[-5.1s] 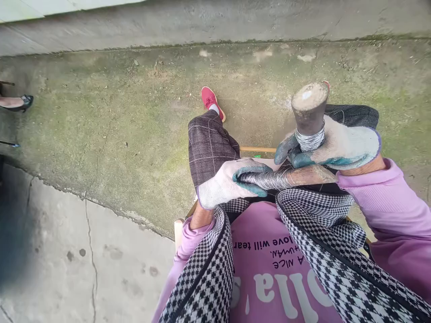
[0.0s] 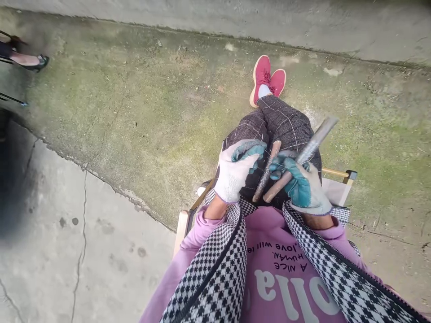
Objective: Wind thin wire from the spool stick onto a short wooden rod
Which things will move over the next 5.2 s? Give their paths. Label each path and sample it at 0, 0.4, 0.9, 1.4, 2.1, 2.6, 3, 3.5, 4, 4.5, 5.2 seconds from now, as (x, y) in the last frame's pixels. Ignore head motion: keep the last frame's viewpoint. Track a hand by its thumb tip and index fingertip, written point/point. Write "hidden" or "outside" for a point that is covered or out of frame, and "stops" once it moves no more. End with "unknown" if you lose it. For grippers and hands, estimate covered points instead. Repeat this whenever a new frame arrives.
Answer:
long wooden spool stick with wire: (301, 160) (272, 172) stops
left hand: (268, 147)/(260, 147) (266, 157)/(264, 156) (270, 160)/(268, 159) (278, 154)/(275, 160) (275, 138)/(267, 153) unknown
right hand: (278, 158)/(278, 157) (293, 171)/(296, 167) (272, 161)/(269, 157) (274, 157)/(278, 158) (293, 146)/(294, 142) (269, 157)/(270, 166) (275, 166)/(274, 165) (268, 173)/(275, 172) (271, 170)/(268, 165) (270, 167)/(268, 168) (265, 161)/(267, 163)

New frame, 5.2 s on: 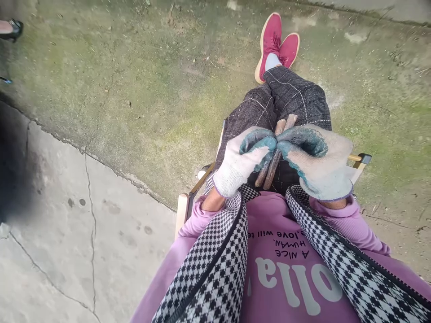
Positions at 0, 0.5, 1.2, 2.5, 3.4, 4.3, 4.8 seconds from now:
left hand: (279, 138)/(271, 143) (287, 152)/(277, 148) (275, 152)/(271, 152) (271, 145)/(260, 152) (268, 154)/(268, 145) unknown
right hand: (272, 141)/(274, 143) (266, 148)/(287, 152) (269, 158)/(279, 153) (265, 146)/(268, 143) (265, 151)/(275, 151) (277, 151)/(273, 154) (270, 149)/(266, 146)

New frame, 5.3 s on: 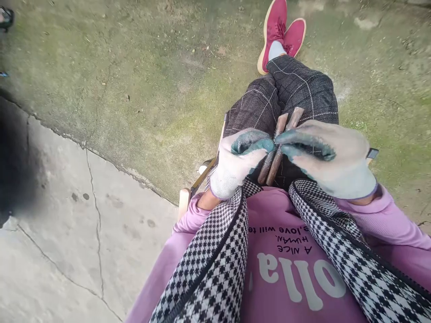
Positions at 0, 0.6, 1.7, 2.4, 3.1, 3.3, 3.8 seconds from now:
right hand: (282, 147)/(273, 147) (277, 155)/(282, 156) (275, 155)/(288, 161) (288, 149)/(280, 149) (289, 158)/(287, 156) (289, 156)/(284, 155) (289, 148)/(289, 149)

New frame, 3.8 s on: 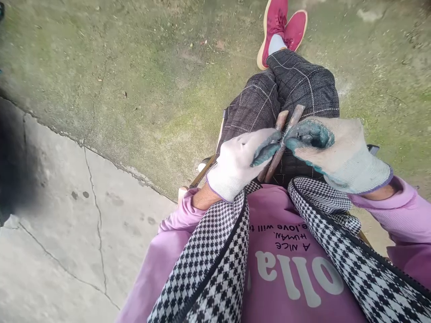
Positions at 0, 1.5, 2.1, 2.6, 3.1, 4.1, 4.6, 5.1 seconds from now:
long wooden spool stick with wire: (284, 144) (284, 144) (284, 144) (284, 144) (284, 144) (328, 145) (356, 146) outside
left hand: (271, 150)/(273, 137) (295, 147)/(279, 146) (290, 139)/(280, 148) (283, 152)/(273, 151) (286, 155)/(284, 153) (272, 157)/(275, 153) (266, 163)/(266, 163) (283, 113)/(282, 114)
right hand: (288, 146)/(288, 146) (281, 146)/(279, 142) (291, 156)/(282, 152) (285, 152)/(287, 153) (294, 160)/(297, 162) unknown

